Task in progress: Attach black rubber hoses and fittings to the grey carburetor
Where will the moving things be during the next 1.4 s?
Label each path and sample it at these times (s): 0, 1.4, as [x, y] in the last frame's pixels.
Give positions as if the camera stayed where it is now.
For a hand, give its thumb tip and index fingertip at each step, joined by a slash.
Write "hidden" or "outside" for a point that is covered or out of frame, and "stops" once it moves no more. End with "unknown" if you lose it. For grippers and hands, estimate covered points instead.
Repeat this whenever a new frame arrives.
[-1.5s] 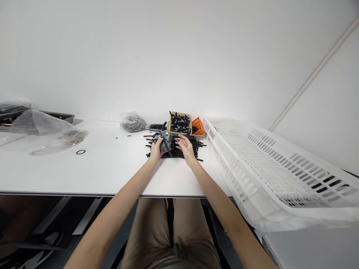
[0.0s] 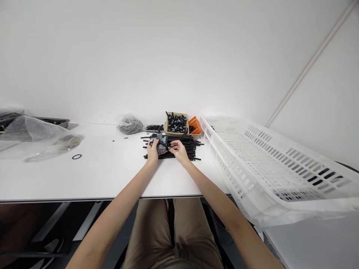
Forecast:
right hand: [169, 148]/[171, 144] [164, 151]/[170, 137]

